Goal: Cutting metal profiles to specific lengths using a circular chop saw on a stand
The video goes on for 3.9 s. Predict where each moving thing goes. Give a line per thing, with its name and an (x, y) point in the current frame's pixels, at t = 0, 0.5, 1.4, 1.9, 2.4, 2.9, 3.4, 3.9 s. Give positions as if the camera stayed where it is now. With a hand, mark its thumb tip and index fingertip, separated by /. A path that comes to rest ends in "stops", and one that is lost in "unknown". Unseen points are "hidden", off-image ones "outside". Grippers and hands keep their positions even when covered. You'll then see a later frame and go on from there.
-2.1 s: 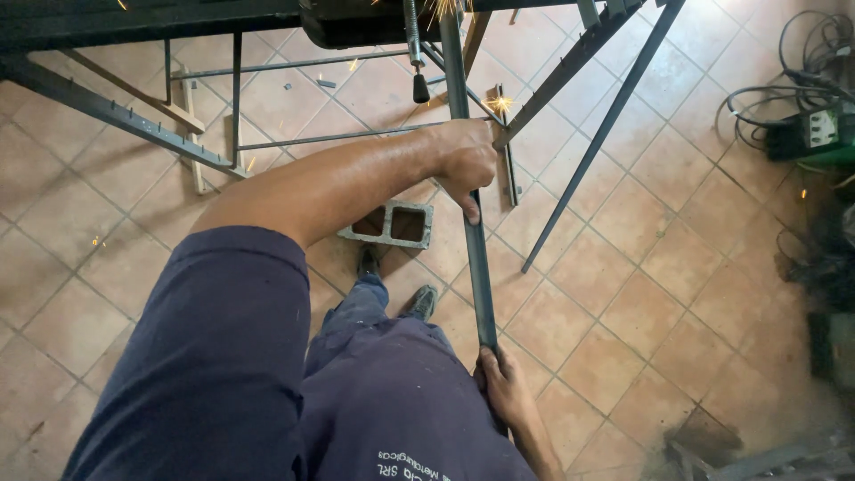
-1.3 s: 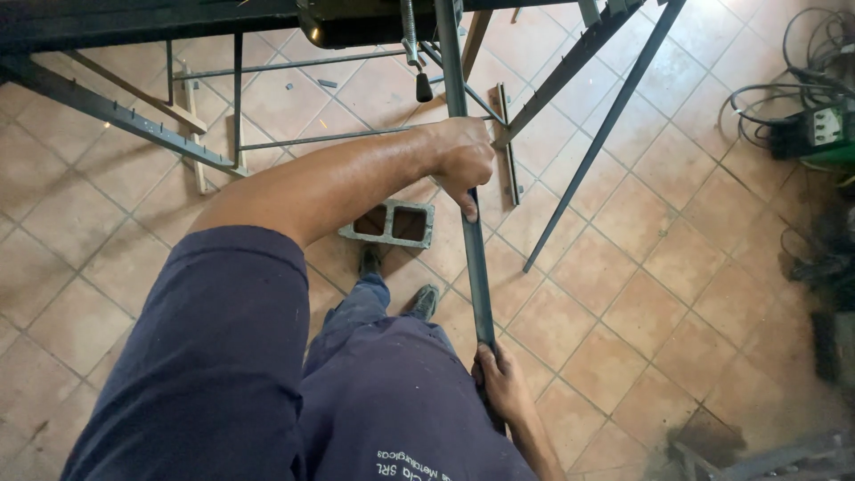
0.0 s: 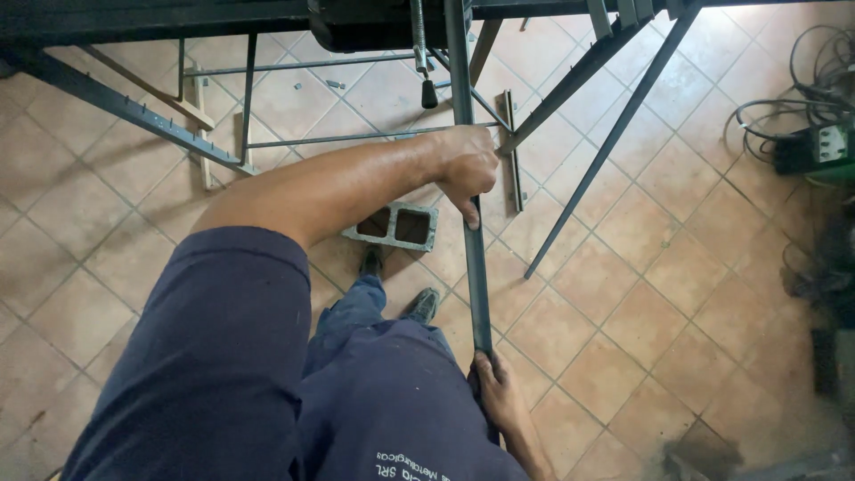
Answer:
left hand: (475, 230)/(460, 185) (434, 44)/(409, 40) (431, 45)/(417, 50) stops

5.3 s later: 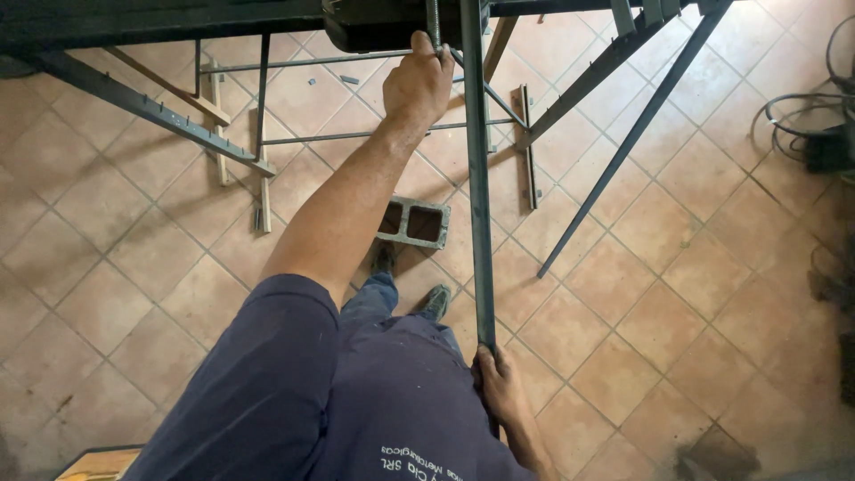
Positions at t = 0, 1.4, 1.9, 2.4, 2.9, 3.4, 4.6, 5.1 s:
dark steel angle profile: (481, 234) (510, 250) (525, 251) (481, 226) (479, 213) (481, 215) (472, 201) (487, 234)
left hand: (447, 47)/(432, 51) (526, 182)/(526, 195) (541, 205)/(550, 212) (477, 128)/(487, 147) (477, 98)/(486, 115) (474, 96)/(486, 115) (468, 84)/(478, 103) (492, 149)/(502, 166)
right hand: (481, 347)/(483, 366) (492, 373)/(483, 389) (501, 367)/(493, 381) (483, 353)/(478, 364) (479, 336)/(474, 355) (480, 335)/(473, 353) (469, 314)/(458, 332) (477, 342)/(471, 357)

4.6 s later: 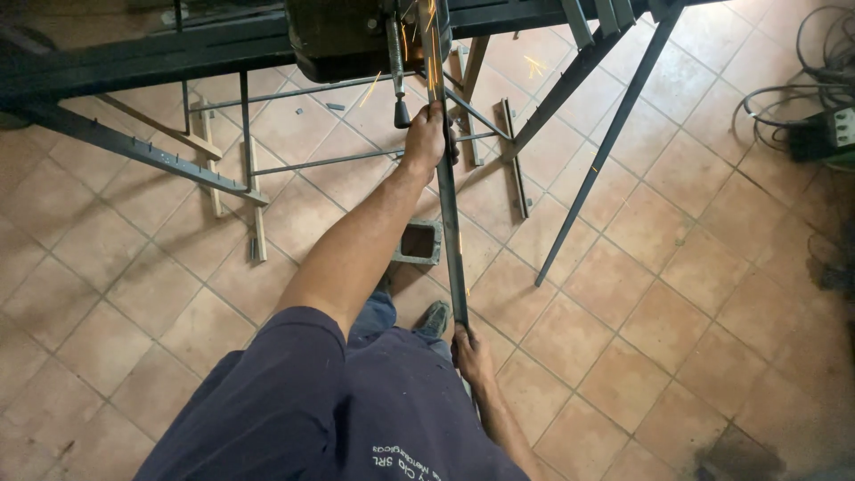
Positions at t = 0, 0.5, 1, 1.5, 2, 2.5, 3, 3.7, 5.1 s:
dark steel angle profile: (449, 214) (467, 245) (521, 216) (513, 134) (503, 128) (503, 153) stops
left hand: (436, 102)/(449, 119) (464, 163)/(477, 177) (534, 160)/(547, 177) (486, 143)/(480, 154) (450, 141)/(454, 152) (312, 146)/(324, 152) (52, 116)/(78, 128) outside outside
right hand: (459, 326)/(450, 345) (471, 354)/(466, 370) (510, 268)/(503, 274) (503, 159)/(497, 168) (491, 149)/(485, 157) (413, 211)/(421, 219) (190, 194)/(196, 198) (154, 137)/(155, 138) outside/(472, 480)

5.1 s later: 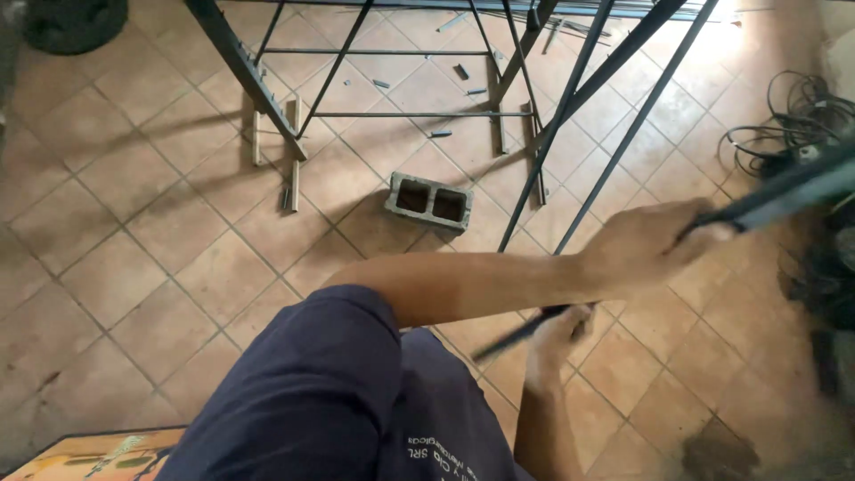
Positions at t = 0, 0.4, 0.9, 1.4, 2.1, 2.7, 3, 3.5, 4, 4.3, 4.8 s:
dark steel angle profile: (668, 247) (533, 223) (558, 187) (587, 171) (558, 137) (560, 133) (564, 132) stops
left hand: (725, 222)/(735, 222) (538, 152)/(559, 178) (572, 115)/(600, 143) (637, 125)/(648, 142) (573, 53)/(580, 78) (568, 33)/(580, 59) (571, 29)/(582, 56) (574, 26)/(584, 54) stops
right hand: (577, 298)/(571, 288) (533, 338)/(519, 349) (529, 314)/(518, 332) (545, 284)/(531, 302) (545, 258)/(542, 269) (553, 236)/(542, 250) (556, 234)/(547, 247) (557, 231)/(553, 244) (560, 229)/(551, 244) (560, 231)/(552, 245) (560, 230)/(545, 242)

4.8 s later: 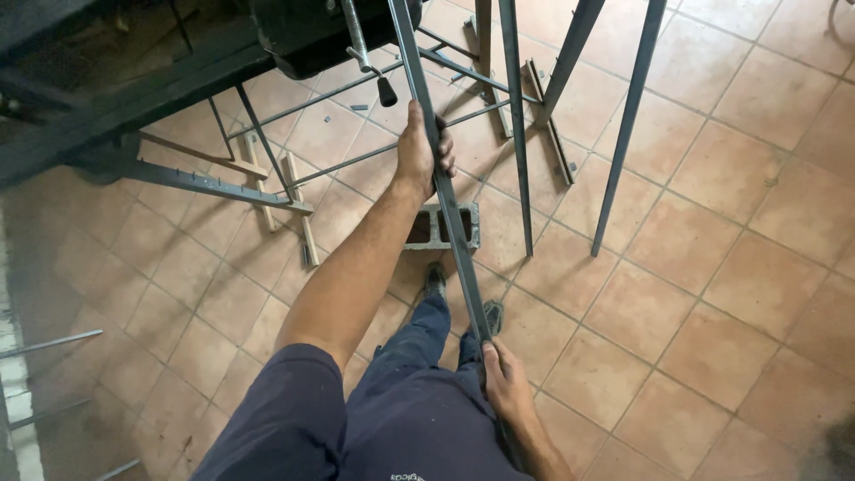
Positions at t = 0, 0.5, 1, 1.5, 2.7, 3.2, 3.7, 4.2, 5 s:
right hand: (487, 341)/(478, 355) (489, 341)/(485, 361) (492, 342)/(485, 359) (494, 335)/(492, 356) (471, 289)/(471, 294) (472, 288)/(475, 297) (472, 288)/(473, 295) (472, 284)/(471, 286) (474, 286)/(473, 293)

